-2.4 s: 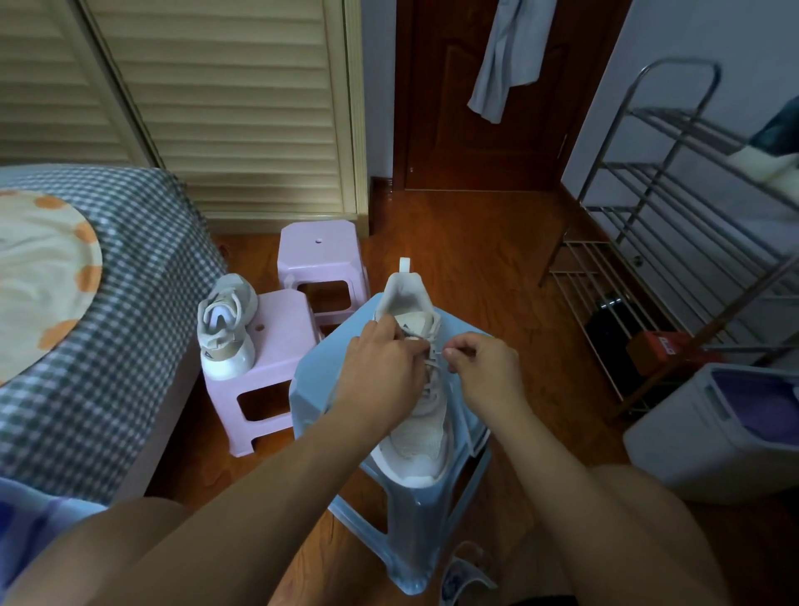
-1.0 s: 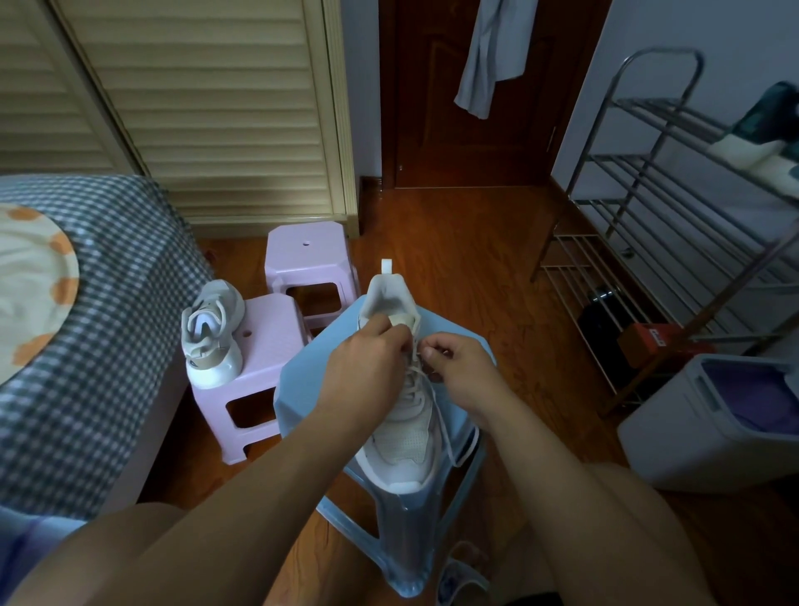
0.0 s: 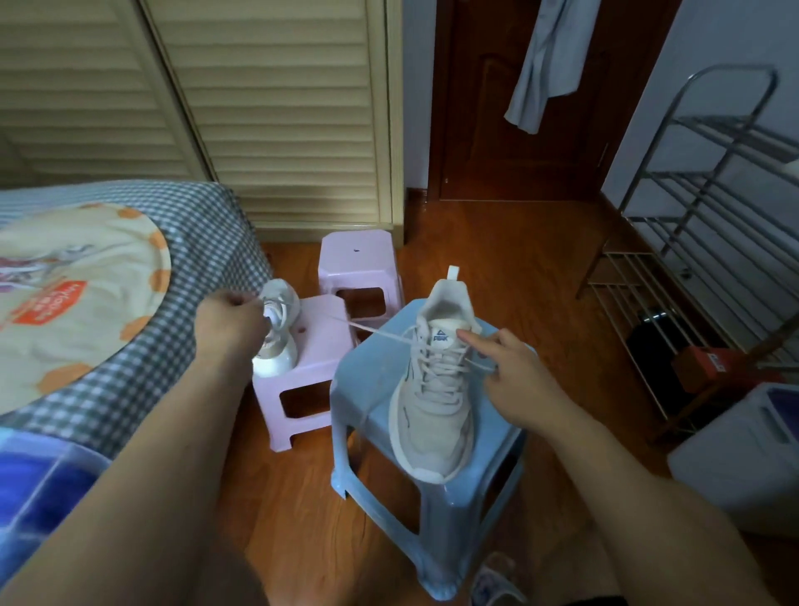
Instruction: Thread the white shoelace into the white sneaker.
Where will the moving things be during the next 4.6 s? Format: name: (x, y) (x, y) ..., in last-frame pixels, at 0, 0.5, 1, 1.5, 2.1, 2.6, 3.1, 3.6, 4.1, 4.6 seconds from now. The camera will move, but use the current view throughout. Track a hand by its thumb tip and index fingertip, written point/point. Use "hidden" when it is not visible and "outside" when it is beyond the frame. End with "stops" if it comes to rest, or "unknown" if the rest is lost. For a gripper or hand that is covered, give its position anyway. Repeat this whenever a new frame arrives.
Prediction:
white sneaker: (437, 381) (437, 382) (428, 387) (424, 385) (431, 384) (426, 382) (433, 382) (429, 408) (437, 388) (438, 387)
white shoelace: (434, 360) (434, 367) (422, 374) (419, 371) (435, 369) (425, 372) (438, 371) (430, 388) (450, 375) (447, 372)
left hand: (266, 309)/(267, 313) (213, 335)/(211, 313) (364, 350)/(372, 360) (395, 353)/(401, 361) (410, 343)/(401, 361) (398, 331)/(417, 349) (421, 362)/(429, 385) (439, 299)/(468, 284) (425, 349)/(437, 351) (430, 352)/(440, 358)
right hand: (492, 372)/(458, 328) (506, 368)/(468, 327) (466, 349)/(452, 334) (448, 372)/(427, 367) (458, 352)/(461, 367) (456, 338)/(444, 324) (445, 322)/(434, 325) (440, 329)/(417, 326) (537, 318)/(527, 317) (460, 348)/(459, 350)

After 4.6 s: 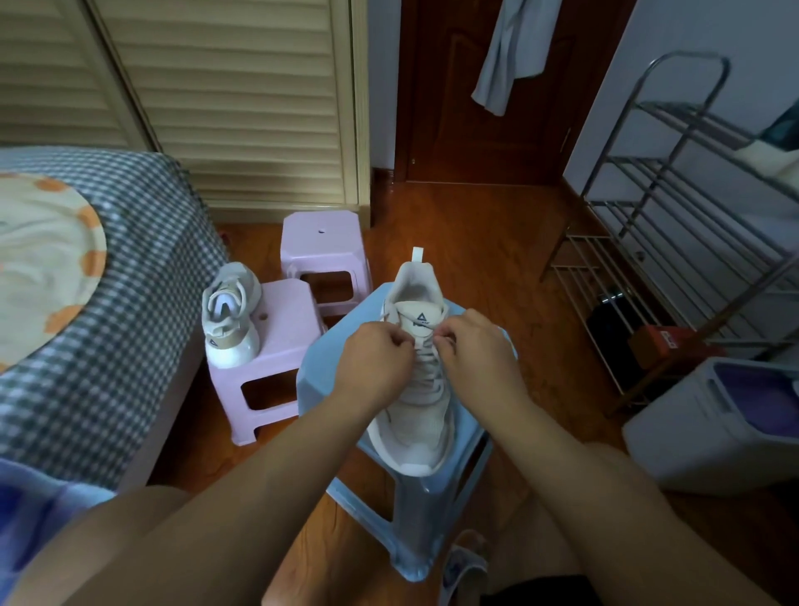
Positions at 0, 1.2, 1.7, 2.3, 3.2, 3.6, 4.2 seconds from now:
white shoelace: (423, 359) (418, 359) (415, 361) (403, 356) stops
left hand: (405, 338)/(416, 344) (398, 331)/(405, 330) (391, 326)/(397, 328) (160, 263)/(164, 254) (378, 322)/(381, 331) (371, 319)/(375, 320) (379, 315)/(382, 322)
right hand: (437, 333)/(435, 335) (431, 337)/(428, 335) (426, 331)/(428, 329) (466, 344)/(439, 299) (400, 322)/(392, 310) (399, 324)/(392, 312) (393, 329)/(387, 316)

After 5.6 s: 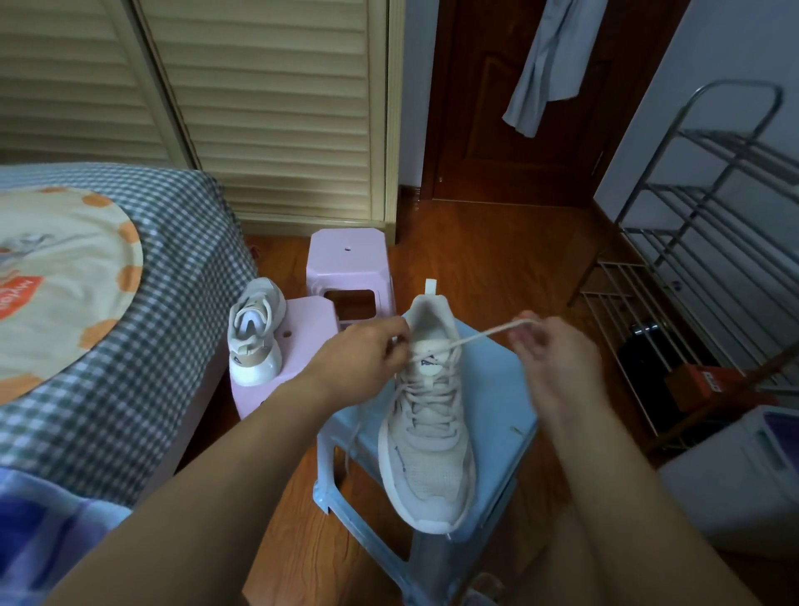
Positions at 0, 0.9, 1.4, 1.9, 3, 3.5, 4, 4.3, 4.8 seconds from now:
white sneaker: (428, 416) (430, 415) (446, 420) stops
white shoelace: (431, 385) (434, 388) (448, 390) (452, 389) (456, 401) (452, 403) (448, 397) (446, 405) (450, 396)
left hand: (406, 341)/(407, 347) (416, 339)/(412, 342) (429, 349)/(458, 305) (445, 333)/(456, 349) (463, 341)/(467, 342) (460, 345)/(468, 349) (462, 344)/(462, 361) (453, 349)/(471, 346) (446, 355)/(468, 346)
right hand: (537, 328)/(531, 317) (520, 330)/(518, 334) (484, 346)/(455, 333) (470, 312)/(452, 293) (468, 365)/(467, 355) (482, 367)/(468, 363) (589, 336)/(594, 338) (488, 348)/(475, 374) (578, 331)/(578, 330)

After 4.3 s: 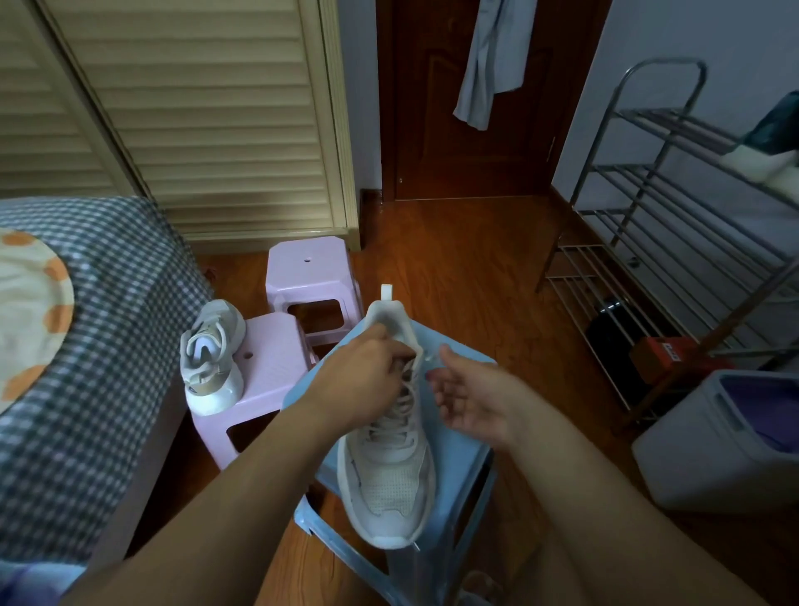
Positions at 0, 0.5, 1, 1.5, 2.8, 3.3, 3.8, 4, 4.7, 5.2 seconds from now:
white shoelace: (398, 414) (404, 402) (394, 403) (395, 409) (398, 399) (392, 393) (393, 400) (390, 392) (392, 395) (398, 395)
left hand: (399, 355)/(419, 349) (392, 362)/(416, 350) (365, 365)/(353, 373) (373, 385)/(359, 403) (365, 383)/(359, 405) (318, 377)/(336, 369) (411, 322)/(423, 330) (395, 309)/(414, 337) (389, 329)/(404, 348) (389, 338)/(391, 334)
right hand: (435, 350)/(424, 378) (523, 322)/(522, 320) (401, 375)/(415, 380) (403, 385)/(417, 407) (411, 388)/(404, 399) (442, 345)/(426, 351) (371, 290)/(374, 317) (406, 295)/(418, 340) (465, 354)/(449, 363) (390, 313)/(388, 347)

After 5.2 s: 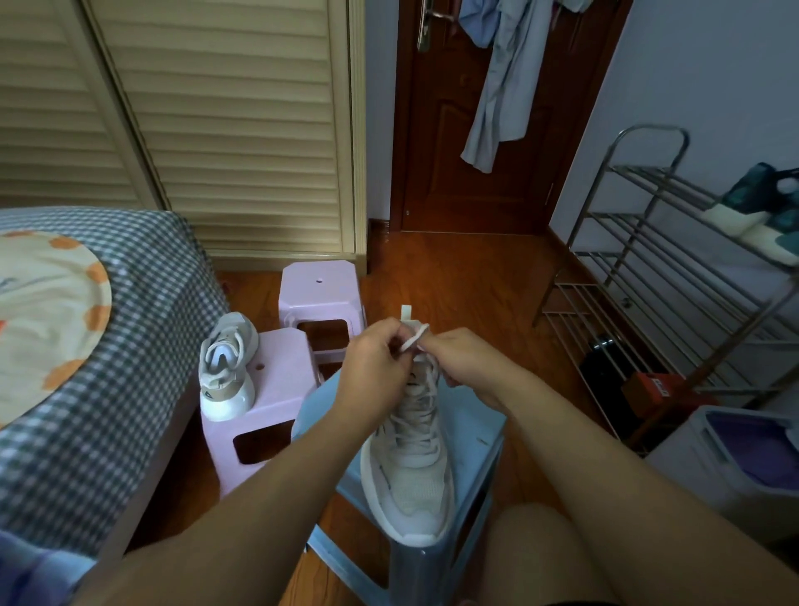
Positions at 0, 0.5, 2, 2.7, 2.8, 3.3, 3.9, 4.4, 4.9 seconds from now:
white shoelace: (416, 402) (402, 411) (416, 407) (414, 398) (412, 399) (403, 403) (408, 395) (416, 398) (415, 398)
left hand: (410, 351)/(413, 346) (345, 379)/(362, 376) (424, 368)/(432, 364) (403, 346)/(404, 349) (396, 359)/(401, 363) (365, 358)/(376, 352) (415, 328)/(431, 347) (408, 368)/(418, 362) (402, 336)/(396, 332)
right hand: (413, 328)/(409, 359) (497, 347)/(484, 344) (429, 369)/(415, 354) (419, 341)/(413, 341) (444, 343)/(444, 349) (436, 336)/(434, 335) (409, 324)/(395, 338) (404, 359)/(398, 356) (414, 342)/(401, 346)

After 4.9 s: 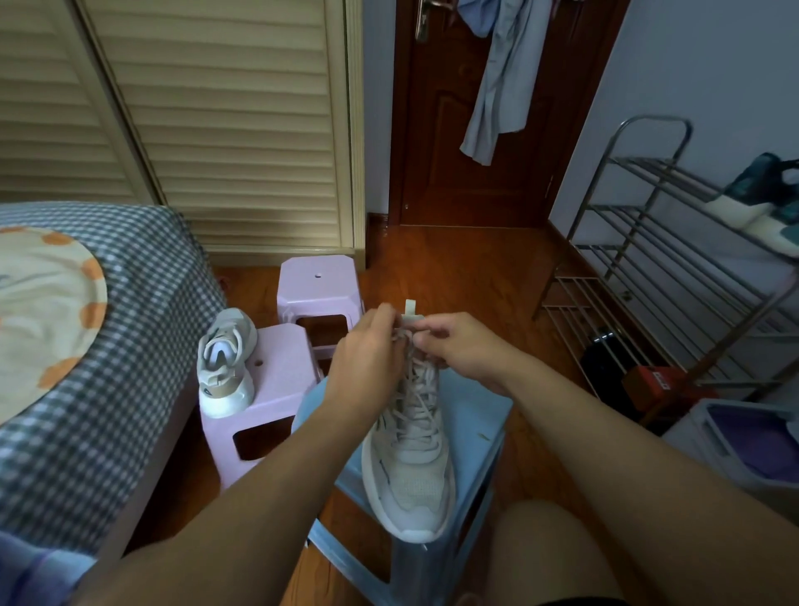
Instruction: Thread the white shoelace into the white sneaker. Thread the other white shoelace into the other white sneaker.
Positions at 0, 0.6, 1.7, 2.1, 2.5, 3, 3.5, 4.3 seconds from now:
white sneaker: (411, 435) (411, 435) (400, 387) (403, 397) (274, 305) (266, 339) (266, 369) (266, 369)
white sneaker: (227, 361) (227, 361) (227, 361) (227, 361) (227, 361) (220, 352) (348, 341) (418, 345)
white shoelace: (418, 397) (416, 380) stops
left hand: (403, 331)/(397, 328) (388, 370)/(378, 368) (287, 421)/(284, 373) (305, 484)/(298, 446) (212, 429)/(194, 403) (208, 385)/(199, 363) (238, 339)/(241, 319) (102, 468)/(108, 422)
right hand: (415, 338)/(402, 342) (435, 363)/(455, 345) (466, 391)/(457, 369) (448, 410)/(459, 392) (285, 304)/(310, 303) (267, 363)/(284, 352) (327, 359)/(309, 277) (204, 336)/(215, 304)

